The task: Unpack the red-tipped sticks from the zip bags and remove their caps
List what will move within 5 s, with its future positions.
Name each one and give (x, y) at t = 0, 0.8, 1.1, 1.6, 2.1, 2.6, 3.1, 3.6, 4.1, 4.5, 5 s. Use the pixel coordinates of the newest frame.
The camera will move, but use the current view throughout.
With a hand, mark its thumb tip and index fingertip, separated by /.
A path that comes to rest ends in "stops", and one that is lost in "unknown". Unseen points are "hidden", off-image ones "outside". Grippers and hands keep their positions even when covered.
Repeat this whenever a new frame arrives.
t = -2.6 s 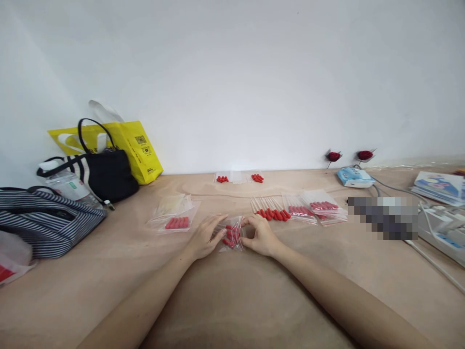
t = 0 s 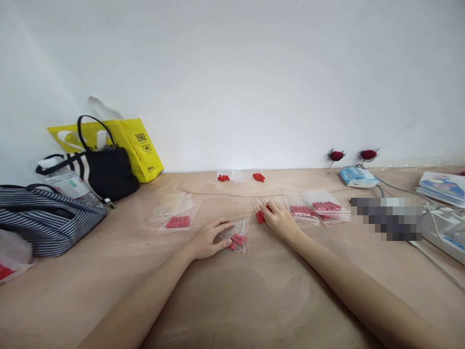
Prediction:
red-tipped stick: hidden (236, 214) (236, 214) (236, 214) (236, 214) (236, 214) (236, 214) (238, 210) (240, 204) (245, 212) (245, 210)
small bunch of red-tipped sticks: hidden hidden hidden (245, 236) (248, 234) (263, 238) (273, 243) (273, 207) (261, 210) (252, 213) (252, 213)
left hand: (230, 241)/(236, 224) (231, 240)/(235, 224) (232, 240)/(235, 224) (232, 241)/(236, 222) (232, 242)/(237, 220) (232, 242)/(237, 220) (232, 243)/(237, 220) (240, 216)/(236, 213) (242, 208)/(241, 202) (249, 208)/(249, 202) (254, 223)/(248, 208)
right hand: (267, 213)/(262, 215) (250, 241)/(250, 236) (242, 245)/(237, 236) (244, 243)/(243, 236) (248, 242)/(247, 237) (270, 244)/(265, 238) (277, 247)/(271, 245) (272, 210)/(265, 207) (248, 208)/(245, 207) (256, 207)/(257, 206) (267, 215)/(265, 214)

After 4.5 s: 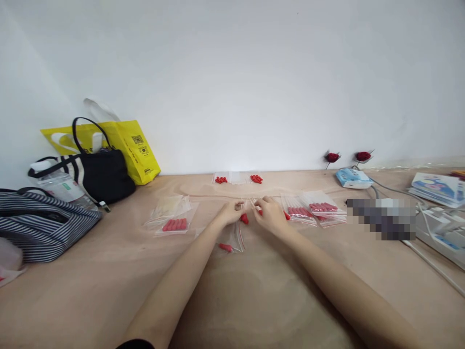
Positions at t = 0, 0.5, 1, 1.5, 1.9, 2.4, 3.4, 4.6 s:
clear zip bag: (229, 239) (229, 239) (229, 239) (228, 238) (230, 239) (227, 238) (221, 236) (160, 213)
red-tipped stick: (225, 246) (225, 246) (225, 246) (225, 246) (232, 241) (272, 219) (259, 214) hidden
left hand: (246, 210)/(247, 204) (252, 226)/(246, 210) (244, 214)/(244, 205) (222, 245)/(230, 234) (224, 241)/(232, 230) (218, 244)/(224, 228) (229, 250)/(235, 242) (178, 230)/(181, 231)
right hand: (254, 209)/(255, 208) (264, 217)/(262, 216) (265, 220)/(262, 218) (240, 244)/(237, 241) (235, 246)/(237, 245) (283, 222)/(281, 218) (259, 220)/(258, 218) (242, 225)/(237, 223)

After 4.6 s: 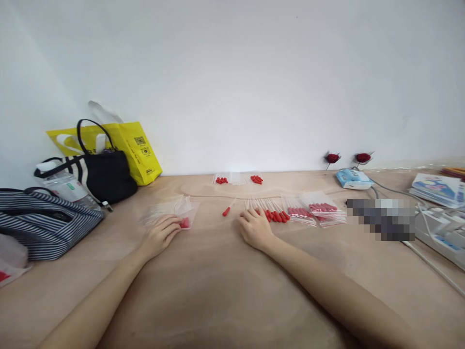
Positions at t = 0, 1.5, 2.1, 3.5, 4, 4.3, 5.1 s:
clear zip bag: (182, 220) (224, 220) (229, 218) (231, 222) (231, 226) (230, 233) (229, 232)
left hand: (179, 229)/(182, 230) (222, 236)/(225, 238) (229, 234)/(230, 238) (229, 228)/(230, 232) (230, 232)/(235, 225) (231, 242)/(231, 231) (230, 240)/(235, 224)
right hand: (242, 225)/(238, 223) (282, 219)/(273, 210) (242, 234)/(236, 234) (240, 238)/(238, 242) (243, 236)/(243, 237) (246, 238)/(240, 231) (239, 242)/(237, 236)

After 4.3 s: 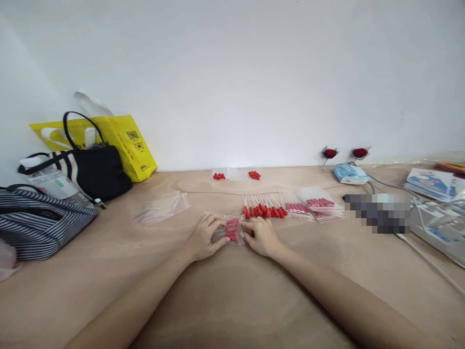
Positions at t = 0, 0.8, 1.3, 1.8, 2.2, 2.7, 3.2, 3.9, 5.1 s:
clear zip bag: (227, 230) (227, 229) (225, 230) (226, 231) (223, 231) (210, 230) (210, 230) (219, 232) (223, 234)
bunch of red-tipped sticks: hidden (230, 228) (234, 229) (245, 226) (278, 208) (245, 209) stops
red-tipped stick: hidden hidden hidden hidden (227, 226) (227, 226) (227, 226) (227, 226) (244, 238)
left hand: (229, 239)/(228, 228) (228, 237)/(233, 221) (226, 237)/(231, 222) (226, 238)/(231, 222) (222, 225)/(223, 220) (247, 218)/(249, 203) (240, 216)/(247, 204) (232, 213)/(234, 210) (225, 244)/(230, 226)
right hand: (244, 235)/(238, 228) (237, 239)/(235, 232) (235, 240)/(236, 231) (241, 230)/(245, 226) (277, 212)/(278, 208) (250, 208)/(244, 205) (246, 216)/(241, 201) (261, 226)/(258, 222) (240, 247)/(243, 238)

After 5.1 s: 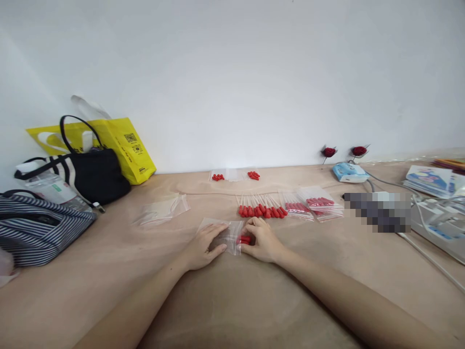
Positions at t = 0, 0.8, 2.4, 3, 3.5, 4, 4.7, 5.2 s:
clear zip bag: (222, 236) (218, 231) hidden (157, 216) stops
clear zip bag: (294, 205) (294, 205) (294, 205) (296, 205) (299, 208) (300, 242) (256, 258) (254, 242)
red-tipped stick: (243, 239) (286, 203) (284, 210) stops
right hand: (240, 249)/(243, 239) (284, 204)/(285, 203) (296, 212)/(299, 213) (303, 215)/(306, 216) (307, 220)/(308, 221) (296, 261)/(295, 269) (256, 262)/(254, 241) (256, 260)/(251, 234)

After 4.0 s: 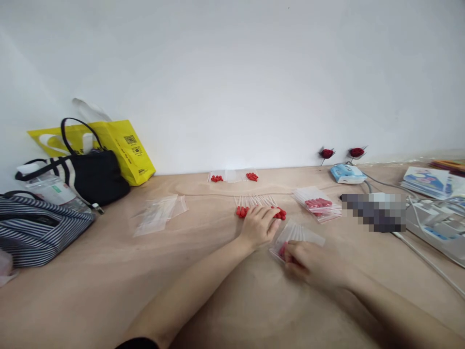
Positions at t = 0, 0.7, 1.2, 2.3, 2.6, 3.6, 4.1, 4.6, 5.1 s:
clear zip bag: (295, 242) (254, 258) (252, 242) (254, 239) stops
left hand: (279, 223)/(280, 215) (238, 247)/(230, 229) (238, 240)/(232, 226) (238, 234)/(235, 220) (236, 233)/(232, 221) (237, 242)/(235, 235) (240, 240)/(247, 230) (242, 244)/(252, 234) (240, 237)/(250, 232)
right hand: (293, 262)/(292, 269) (253, 262)/(252, 242) (254, 261)/(249, 235) (240, 226)/(242, 235) (240, 228)/(242, 236) (265, 252)/(259, 237) (267, 252)/(258, 235) (266, 239)/(265, 235) (266, 239)/(264, 232)

